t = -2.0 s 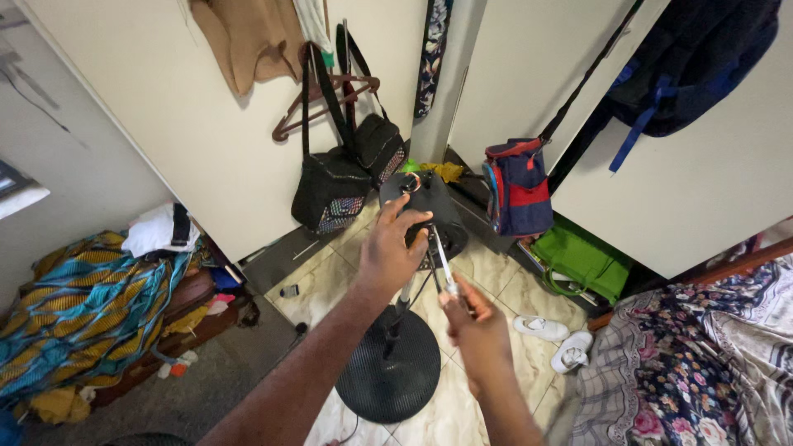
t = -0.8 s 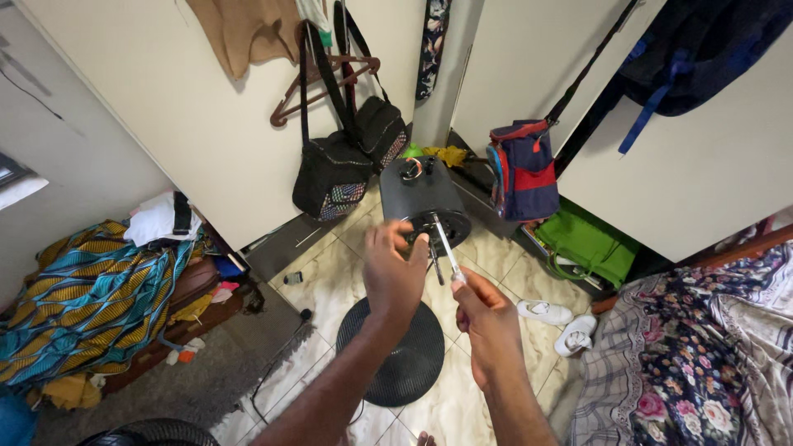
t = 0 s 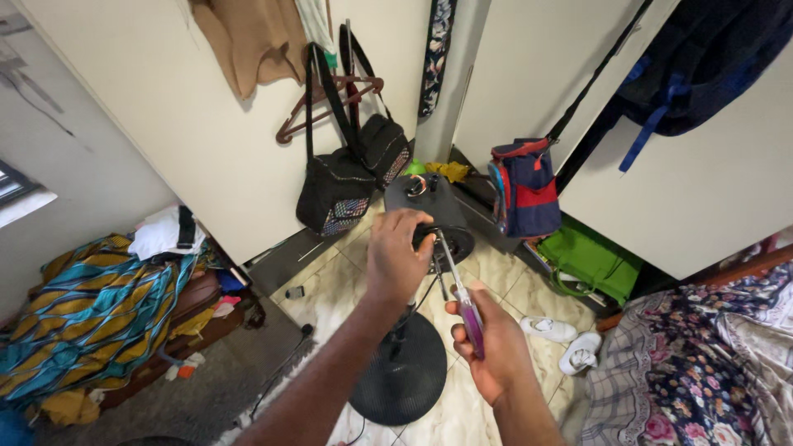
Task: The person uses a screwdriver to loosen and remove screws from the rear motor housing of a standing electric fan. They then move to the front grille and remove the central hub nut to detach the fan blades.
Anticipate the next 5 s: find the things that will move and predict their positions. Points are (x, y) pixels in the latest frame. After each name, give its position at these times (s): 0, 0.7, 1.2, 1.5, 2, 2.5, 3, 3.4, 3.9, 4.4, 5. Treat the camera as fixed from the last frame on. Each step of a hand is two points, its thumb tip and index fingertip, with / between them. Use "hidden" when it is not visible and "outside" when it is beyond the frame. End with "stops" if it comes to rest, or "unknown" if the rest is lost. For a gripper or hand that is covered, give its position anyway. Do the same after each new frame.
purple-handled screwdriver: (462, 294) (458, 292) (464, 285) (456, 289) (455, 291) (450, 290) (455, 295) (453, 292) (455, 291) (455, 297) (446, 303)
small metal screw: hidden hidden hidden hidden hidden (432, 228) (432, 228) (433, 228) (431, 231) (429, 234) (416, 256)
left hand: (429, 240)/(423, 220) (426, 239)/(413, 241) (428, 231)/(439, 236) (438, 235)/(441, 235) (437, 236)/(444, 235) (427, 234)/(435, 232) (429, 236)/(440, 237) (427, 232)/(439, 235) (425, 233)/(434, 235) (424, 235)/(434, 238) (422, 235)/(435, 242)
right hand: (472, 291)/(458, 290) (460, 306)/(461, 289) (459, 293)/(469, 276) (462, 287)/(452, 290) (448, 304)/(455, 295) (467, 297)/(451, 300) (470, 299)/(443, 296) (467, 302)/(456, 295) (451, 302)/(458, 288) (451, 307)/(454, 294) (458, 316)/(450, 313)

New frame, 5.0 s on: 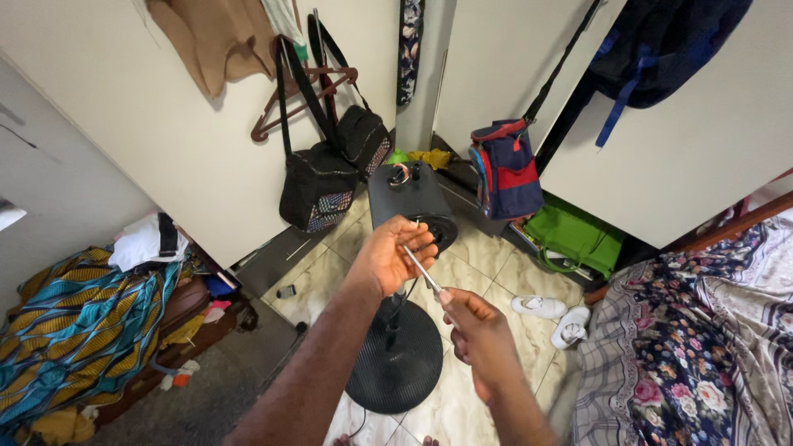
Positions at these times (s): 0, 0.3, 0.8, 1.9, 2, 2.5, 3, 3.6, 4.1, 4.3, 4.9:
purple-handled screwdriver: (436, 290) (477, 270) (425, 243) (455, 250) (454, 250) (457, 266) (435, 282) (444, 284) (439, 297) stops
black standing fan: (410, 201) (410, 201) (410, 201) (406, 206) (408, 206) (405, 196) (405, 196) (393, 209) stops
left hand: (408, 223)/(422, 230) (406, 234)/(414, 243) (400, 241)/(415, 247) (404, 227)/(401, 199) (403, 227)/(400, 198) (397, 216)/(397, 190) (402, 221)/(399, 184) (401, 271)/(416, 273) (392, 252)/(424, 255) stops
right hand: (448, 302)/(440, 300) (489, 278)/(470, 278) (411, 251)/(413, 245) (441, 262)/(445, 237) (446, 257)/(446, 246) (459, 275)/(450, 266) (437, 288)/(430, 280) (446, 294)/(439, 290) (441, 301)/(435, 297) stops

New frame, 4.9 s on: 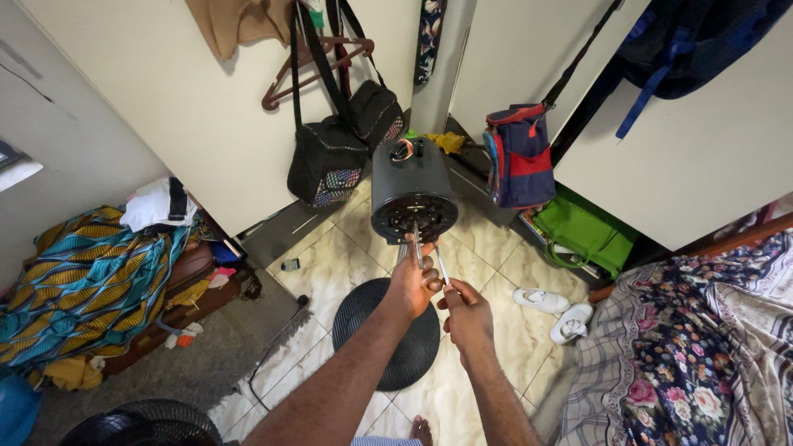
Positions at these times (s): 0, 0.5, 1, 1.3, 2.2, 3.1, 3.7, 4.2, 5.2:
purple-handled screwdriver: (447, 282) (446, 284) (445, 283) (448, 292) (452, 301) (449, 289) (452, 296) (460, 292) (450, 293)
left hand: (409, 235)/(437, 244) (409, 234)/(437, 243) (408, 234)/(436, 244) (409, 233)/(439, 244) (429, 245)/(434, 249) (421, 226)/(437, 241) (433, 240)/(442, 244) stops
right hand: (448, 288)/(442, 282) (449, 292)/(444, 281) (448, 290)/(443, 281) (456, 290)/(444, 281) (463, 305)/(452, 292) (456, 300)/(454, 292) (462, 294)/(450, 300) (469, 289)/(450, 290) (461, 292)/(448, 297)

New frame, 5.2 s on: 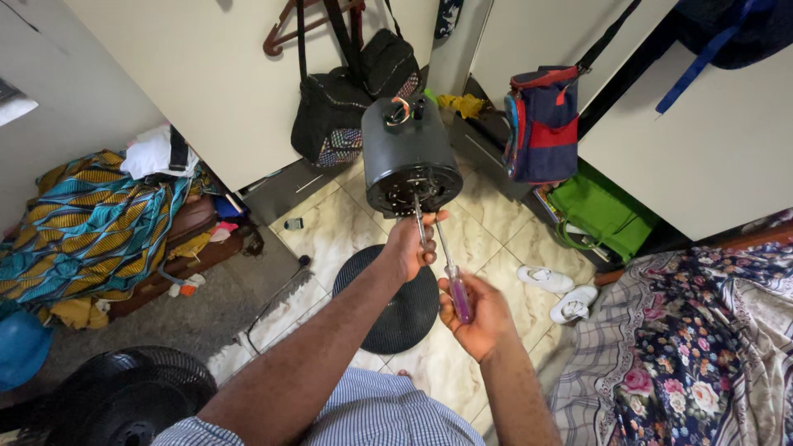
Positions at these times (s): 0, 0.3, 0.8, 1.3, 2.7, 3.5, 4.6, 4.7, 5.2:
purple-handled screwdriver: (452, 273) (451, 273) (451, 268) (455, 269) (451, 273) (441, 292) (411, 278) stops
black standing fan: (410, 156) (414, 157) (411, 155) (412, 153) (410, 160) (407, 150) (431, 158) (429, 158) (424, 159)
left hand: (433, 216)/(446, 216) (436, 216)/(449, 216) (436, 213)/(449, 212) (437, 212)/(449, 212) (436, 216)/(448, 216) (412, 229)/(422, 240) (386, 226)/(397, 221) (392, 224)/(402, 221) (392, 223)/(402, 225)
right hand: (464, 273)/(450, 277) (471, 274)/(453, 274) (464, 266)/(449, 269) (466, 270)/(457, 266) (458, 267)/(449, 264) (447, 294)/(435, 289) (420, 274)/(402, 277) stops

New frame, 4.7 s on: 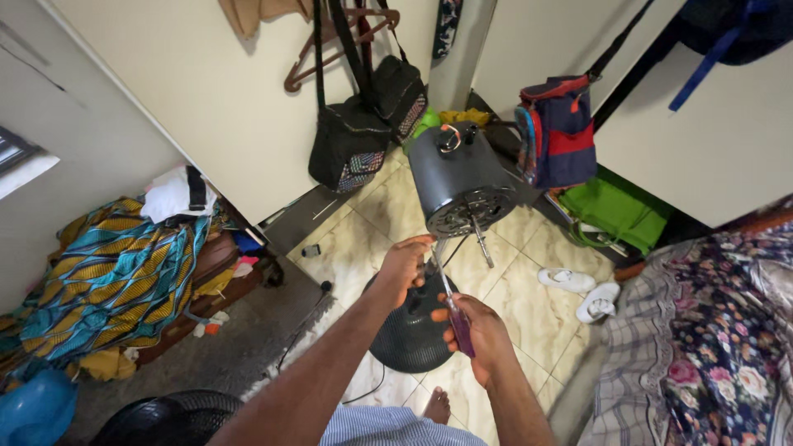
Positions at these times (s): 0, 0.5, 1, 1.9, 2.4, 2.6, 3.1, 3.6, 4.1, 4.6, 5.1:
left hand: (426, 245)/(435, 242) (427, 244)/(436, 245) (428, 247)/(434, 248) (425, 243)/(435, 245) (428, 243)/(432, 242) (429, 240)/(436, 248) (436, 244)/(438, 262) (442, 250)/(442, 266) stops
right hand: (462, 298)/(443, 299) (458, 298)/(442, 294) (461, 298)/(443, 295) (457, 296)/(440, 291) (443, 298)/(450, 285) (457, 297)/(451, 282) (452, 298)/(425, 302) (435, 302)/(433, 312) (442, 304)/(438, 308) (435, 304)/(432, 302) (435, 309)/(439, 301)

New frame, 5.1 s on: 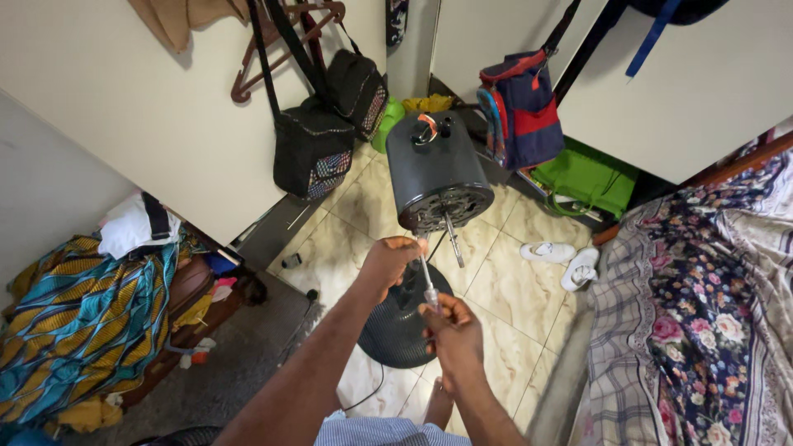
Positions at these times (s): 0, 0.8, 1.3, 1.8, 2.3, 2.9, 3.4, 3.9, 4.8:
left hand: (423, 245)/(424, 257) (417, 241)/(424, 252) (420, 245)/(426, 257) (421, 246)/(424, 256) (431, 247)/(429, 257) (419, 246)/(429, 248) (409, 248)/(430, 249) stops
right hand: (425, 308)/(428, 299) (427, 301)/(411, 301) (432, 305)/(418, 303) (425, 307)/(422, 302) (430, 306)/(434, 297) (446, 306)/(425, 306) (435, 303)/(426, 305) (442, 296)/(431, 310) (427, 297)/(422, 306)

